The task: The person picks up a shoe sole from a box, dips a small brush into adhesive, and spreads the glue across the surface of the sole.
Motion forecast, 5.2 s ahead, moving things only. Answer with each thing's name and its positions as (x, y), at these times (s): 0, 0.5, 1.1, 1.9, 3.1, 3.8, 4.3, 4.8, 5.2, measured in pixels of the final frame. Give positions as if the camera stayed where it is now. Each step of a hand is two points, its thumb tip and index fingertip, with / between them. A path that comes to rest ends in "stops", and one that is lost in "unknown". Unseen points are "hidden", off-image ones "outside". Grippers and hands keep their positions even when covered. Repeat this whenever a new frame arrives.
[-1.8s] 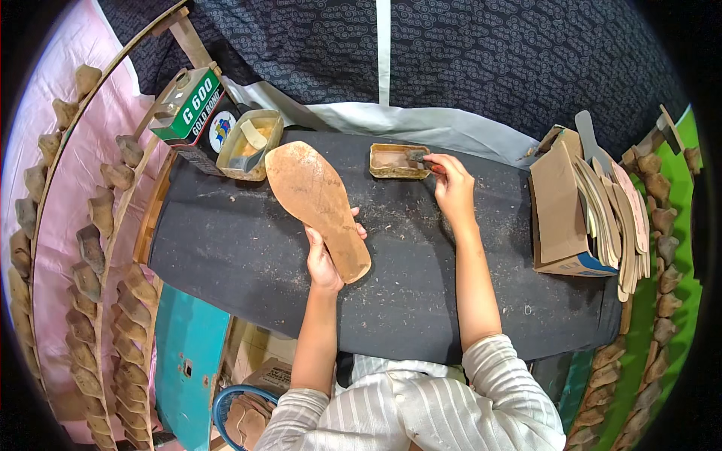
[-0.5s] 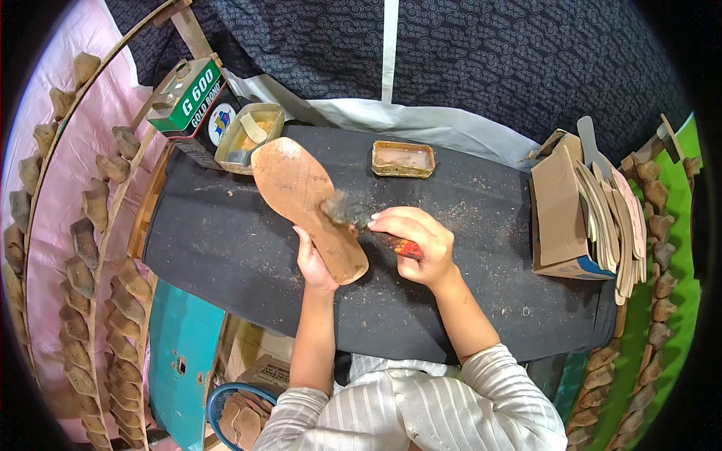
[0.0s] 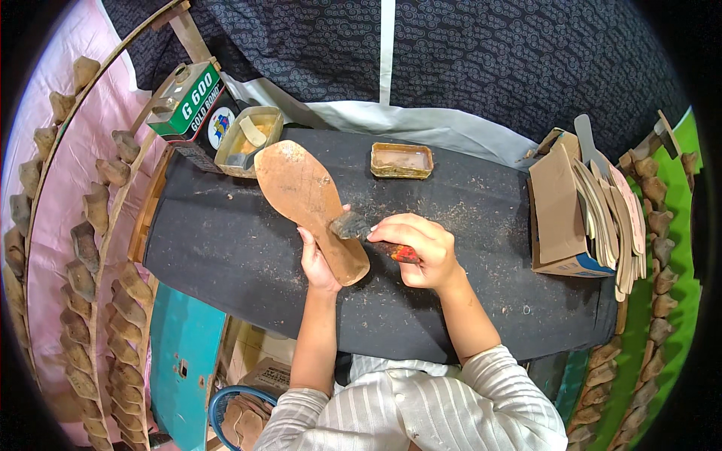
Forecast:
wide tan shoe sole: (311, 211) (302, 212) (300, 212) (292, 216) (292, 220) stops
red-handled glue brush: (376, 237) (369, 251) (365, 241) (371, 260) (374, 256) (360, 281) (371, 267) (369, 243) (367, 260)
left hand: (296, 227)/(323, 201) (287, 229)/(316, 200) (282, 229)/(307, 200) (273, 229)/(298, 200) (272, 230)/(298, 201) stops
right hand: (398, 252)/(375, 233) (393, 262)/(368, 251) (393, 252)/(367, 240) (395, 261)/(373, 257) (399, 262)/(377, 253) (390, 285)/(360, 282) (395, 275)/(368, 268) (386, 251)/(372, 246) (391, 260)/(370, 255)

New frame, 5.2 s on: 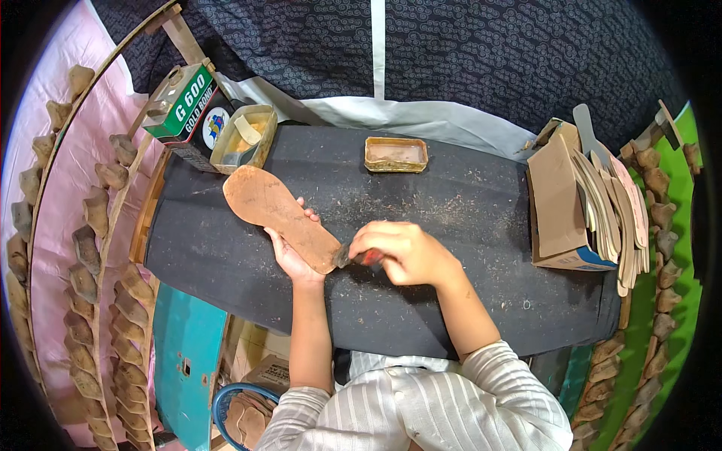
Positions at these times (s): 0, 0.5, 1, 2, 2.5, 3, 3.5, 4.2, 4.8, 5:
wide tan shoe sole: (282, 219) (295, 212) (287, 207) (273, 217) (276, 216) (279, 215) (278, 213) (287, 211) (290, 209) (297, 208)
red-handled glue brush: (359, 256) (423, 166) (419, 163) (363, 254) (374, 241) (383, 236) (377, 246) (357, 266) (368, 251) (381, 237)
left hand: (263, 229)/(288, 199) (276, 224)/(292, 198) (277, 224)/(298, 195) (258, 229)/(275, 199) (261, 227)/(279, 200) (263, 228)/(282, 199) (265, 228)/(284, 200) (271, 226)/(293, 199) (277, 224)/(304, 199) (280, 222)/(310, 199)
right hand: (384, 256)/(361, 252) (438, 179)/(425, 161) (420, 175)/(421, 160) (375, 266)/(367, 255) (385, 255)/(380, 246) (392, 253)/(388, 241) (389, 261)/(381, 251) (377, 277)/(368, 266) (386, 264)/(378, 253) (396, 254)/(388, 242)

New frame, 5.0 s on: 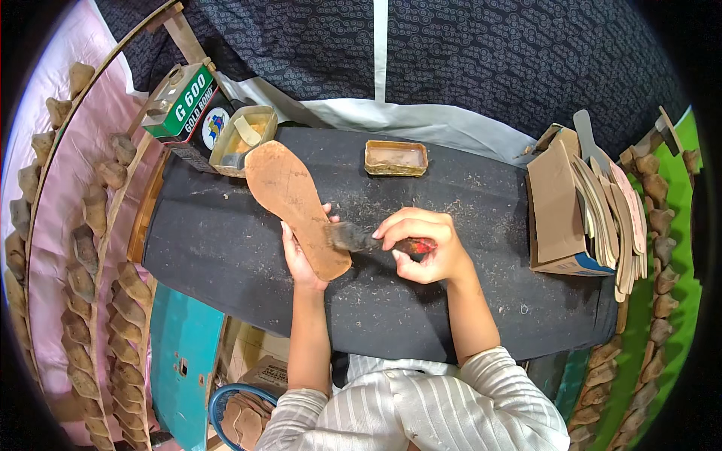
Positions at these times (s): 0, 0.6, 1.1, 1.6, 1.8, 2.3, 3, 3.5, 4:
wide tan shoe sole: (297, 210) (304, 206) (309, 204) (318, 204) (326, 203) (344, 206) (351, 209) (364, 213) (368, 213)
red-handled glue brush: (381, 241) (369, 236) (370, 239) (386, 239) (414, 199) (427, 202) (431, 224) (413, 222) (408, 194)
left hand: (279, 224)/(310, 201) (291, 222)/(317, 202) (297, 223)/(324, 204) (300, 224)/(327, 205) (311, 228)/(337, 209) (332, 236)/(357, 218) (336, 240)/(363, 223) (347, 246)/(371, 229) (352, 247)/(374, 228)
right hand: (395, 258)/(388, 247) (384, 254)/(376, 241) (375, 258)/(374, 239) (392, 251)/(392, 238) (410, 226)/(423, 202) (424, 220)/(438, 203) (428, 233)/(440, 221) (410, 245)/(418, 232) (416, 225)/(414, 204)

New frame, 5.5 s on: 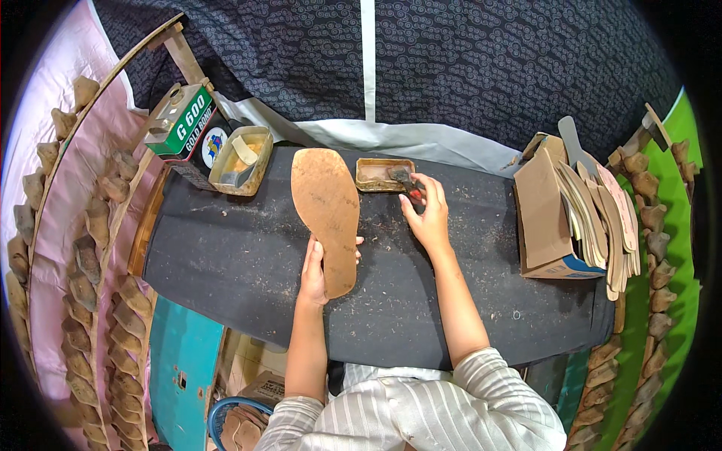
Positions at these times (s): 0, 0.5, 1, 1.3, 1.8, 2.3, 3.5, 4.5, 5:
wide tan shoe sole: (329, 220) (328, 220) (332, 237) (311, 262) (244, 349) outside (251, 421) (257, 420) (253, 433)
left hand: (314, 240)/(330, 221) (311, 241)/(330, 224) (320, 260)/(323, 231) (303, 286)/(295, 255) (252, 375)/(232, 349) outside (272, 437)/(258, 432) (284, 438)/(268, 426) (247, 447)/(244, 445)
right hand: (404, 197)/(415, 175) (416, 195)/(429, 172) (363, 229)/(356, 217) (339, 251)/(331, 239) (284, 354)/(268, 336) outside/(261, 447) (262, 422)/(257, 414) (280, 429)/(263, 423) (273, 439)/(270, 438)

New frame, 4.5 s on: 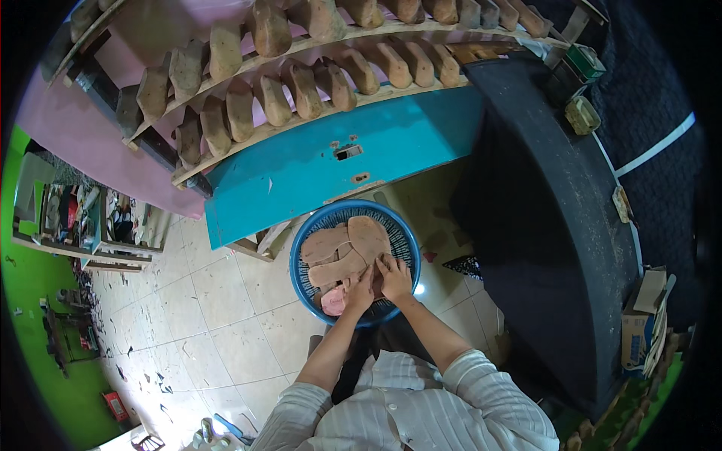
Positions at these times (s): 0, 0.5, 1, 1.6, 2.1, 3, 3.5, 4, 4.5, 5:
red-handled glue brush: (626, 207) (626, 207) (626, 207) (626, 207) (626, 207) (626, 207) (626, 207) (628, 218) (650, 228) (648, 231)
narrow-heeled tan shoe sole: (658, 316) (658, 316) (658, 316) (658, 316) (657, 315) (654, 254) (602, 210) (601, 221) (606, 225) (606, 226)
left hand: (369, 289)/(371, 265) (366, 264)/(362, 260) (486, 272)/(485, 268) (600, 305)/(600, 300) (618, 291)/(618, 287) (625, 238)/(624, 226) (595, 186)/(607, 200) (602, 192)/(612, 215) (610, 201)/(615, 224) (612, 203)/(612, 219)
right hand: (386, 278)/(378, 258) (415, 278)/(420, 275) (536, 308)/(542, 307) (624, 344)/(628, 346) (655, 322)/(661, 326) (643, 282)/(655, 286) (606, 250)/(618, 238) (621, 221)/(627, 215) (641, 240)/(651, 231) (638, 238)/(647, 233)

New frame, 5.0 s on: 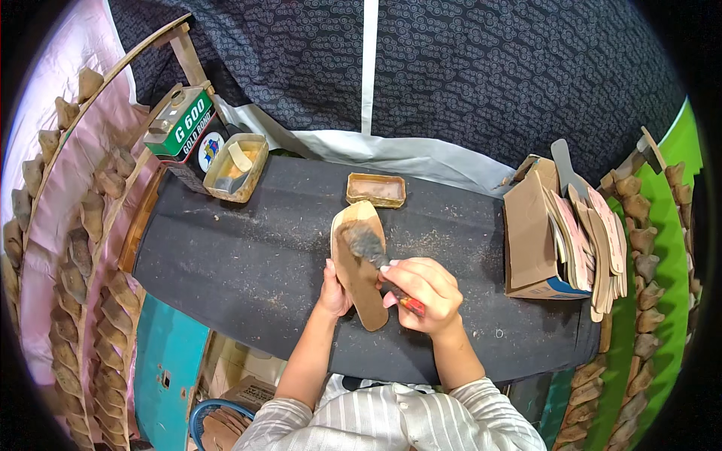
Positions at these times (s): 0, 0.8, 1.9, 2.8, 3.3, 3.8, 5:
red-handled glue brush: (384, 271) (371, 281) (386, 279) (402, 252) (407, 260) (411, 260) (405, 252)
right hand: (382, 287)/(390, 268) (372, 303)/(374, 284) (384, 299)/(387, 277) (398, 276)/(404, 256) (404, 277)/(408, 258) (404, 281)/(413, 262) (402, 278)/(406, 260)

